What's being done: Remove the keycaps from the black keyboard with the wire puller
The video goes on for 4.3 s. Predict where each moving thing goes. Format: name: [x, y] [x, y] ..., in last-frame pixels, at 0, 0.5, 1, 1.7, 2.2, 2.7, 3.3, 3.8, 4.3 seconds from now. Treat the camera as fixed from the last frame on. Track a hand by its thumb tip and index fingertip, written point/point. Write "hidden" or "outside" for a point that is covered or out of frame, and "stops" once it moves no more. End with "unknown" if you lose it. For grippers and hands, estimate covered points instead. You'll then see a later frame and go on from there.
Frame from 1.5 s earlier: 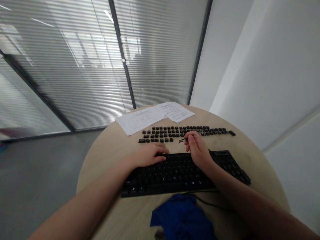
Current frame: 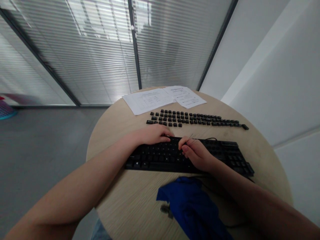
wire keycap puller: [186, 144] [188, 144] [184, 140] [182, 138] [179, 156] [180, 153] [182, 153] [189, 148] [190, 140]
black keycap: hidden [176, 150] [169, 135] [167, 133] [183, 123] [183, 123] stops
left hand: [170, 141]/[174, 141] [169, 140]/[174, 140] [173, 141]/[176, 141] [167, 139]/[169, 136] [179, 125]/[182, 123] [180, 125]/[184, 123] [181, 125]/[184, 121] [165, 137]/[168, 133] [167, 140]/[171, 140]
right hand: [179, 147]/[180, 152] [189, 138]/[184, 144] [185, 138]/[180, 140] [185, 138]/[181, 142] [174, 158]/[174, 156] [174, 156]/[173, 153] [176, 155]/[174, 152] [184, 150]/[180, 150] [190, 135]/[186, 142]

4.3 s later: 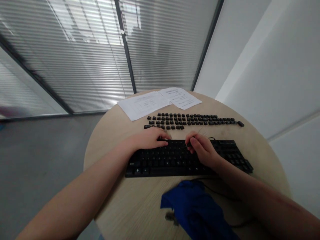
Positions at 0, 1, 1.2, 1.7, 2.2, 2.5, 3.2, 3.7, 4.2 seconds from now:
wire keycap puller: [190, 142] [189, 146] [188, 147] [190, 148] [190, 148] [190, 148] [197, 143] [191, 144] [189, 141]
black keycap: hidden hidden hidden hidden hidden hidden [184, 149] [176, 144] [170, 139]
left hand: [167, 143]/[171, 143] [167, 143]/[170, 143] [167, 143]/[170, 143] [167, 143]/[170, 142] [167, 143]/[171, 143] [167, 143]/[171, 143] [166, 143]/[170, 143] [176, 148]/[178, 146] [168, 143]/[172, 142]
right hand: [189, 138]/[186, 145] [184, 148]/[185, 155] [183, 151]/[186, 157] [186, 150]/[186, 156] [187, 150]/[186, 156] [187, 150]/[186, 155] [199, 138]/[193, 146] [193, 141]/[188, 144] [188, 140]/[185, 145]

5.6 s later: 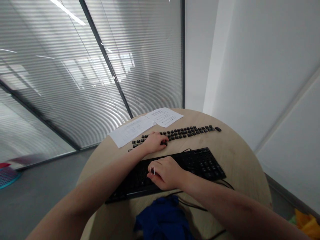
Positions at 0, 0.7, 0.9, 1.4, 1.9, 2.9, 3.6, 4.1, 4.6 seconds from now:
wire keycap puller: [153, 171] [153, 172] [155, 172] [164, 153] [167, 163] [165, 170] [167, 165] [162, 168] [164, 164]
black keycap: hidden hidden hidden hidden hidden hidden [154, 165] [150, 163] [150, 160]
left hand: [165, 146]/[167, 142] [153, 142]/[154, 142] [150, 158]/[153, 156] [149, 167]/[157, 165] [151, 165]/[160, 164] [151, 165]/[160, 164] [152, 162]/[156, 160] [153, 167]/[156, 166] [151, 163]/[154, 162]
right hand: [147, 176]/[149, 175] [148, 176]/[150, 175] [149, 176]/[151, 176] [157, 153]/[160, 156] [161, 161]/[166, 168] [160, 173]/[164, 178] [165, 167]/[165, 167] [159, 173]/[160, 171] [160, 167]/[162, 168]

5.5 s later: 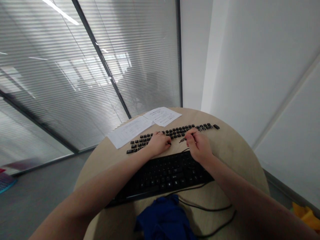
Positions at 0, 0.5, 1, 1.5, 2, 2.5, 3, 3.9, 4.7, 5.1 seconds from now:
wire keycap puller: [186, 138] [186, 138] [185, 139] [176, 158] [170, 163] [169, 166] [170, 166] [169, 162] [171, 156] [177, 146]
black keycap: hidden hidden hidden hidden hidden hidden hidden [155, 168] [160, 158] [162, 147]
left hand: [169, 145]/[169, 144] [170, 145]/[172, 141] [166, 141]/[169, 136] [144, 159]/[146, 158] [146, 166]/[151, 162] [146, 166]/[150, 163] [146, 166]/[151, 163] [149, 166]/[153, 163] [161, 161]/[161, 160] [162, 149]/[161, 147]
right hand: [186, 134]/[186, 139] [186, 134]/[186, 139] [186, 136]/[185, 140] [173, 153]/[175, 159] [166, 162]/[170, 168] [165, 168]/[170, 173] [165, 171]/[169, 175] [166, 163]/[168, 166] [167, 158]/[166, 162] [177, 144]/[176, 147]

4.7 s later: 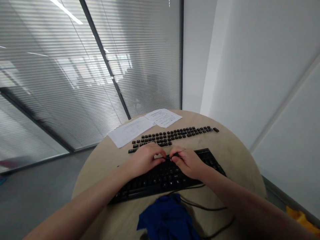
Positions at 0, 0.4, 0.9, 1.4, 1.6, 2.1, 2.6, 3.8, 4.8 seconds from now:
wire keycap puller: [174, 155] [180, 146] [196, 132] [196, 132] [196, 132] [196, 132] [181, 153] [174, 164] [176, 164]
black keycap: [164, 157] [165, 146] [175, 141] stops
left hand: [164, 160]/[164, 159] [165, 149]/[164, 146] [174, 143]/[175, 143] [173, 144]/[174, 143] [173, 143]/[174, 142] [165, 134]/[163, 136] [140, 151]/[131, 158] [148, 161]/[137, 162] [149, 161]/[139, 163]
right hand: [171, 157]/[170, 161] [180, 144]/[179, 147] [197, 131]/[194, 130] [197, 131]/[194, 131] [197, 131]/[193, 130] [197, 131]/[192, 130] [177, 148]/[180, 155] [169, 168]/[175, 173] [171, 169]/[177, 173]

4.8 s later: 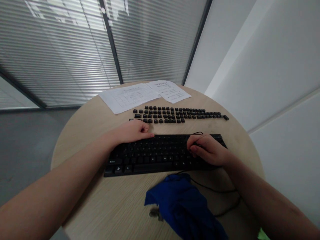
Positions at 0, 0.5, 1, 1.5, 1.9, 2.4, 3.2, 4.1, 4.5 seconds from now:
wire keycap puller: [193, 145] [193, 144] [191, 148] [203, 139] [204, 140] [208, 136] [222, 117] [219, 115] [218, 116]
black keycap: hidden hidden hidden [188, 144] [187, 141] [191, 138] [189, 115] [185, 119] [186, 119]
left hand: [153, 136]/[140, 136] [153, 136]/[141, 136] [153, 136]/[141, 136] [152, 136]/[140, 136] [153, 134]/[147, 136] [188, 143]/[189, 141] [189, 117]/[193, 113] [185, 123]/[185, 120] [185, 120]/[186, 118]
right hand: [189, 149]/[190, 154] [188, 147]/[191, 153] [187, 152]/[190, 157] [208, 134]/[198, 142] [205, 139]/[197, 142] [214, 129]/[200, 136] [233, 111]/[218, 117] [227, 108]/[217, 115] [226, 109]/[217, 115]

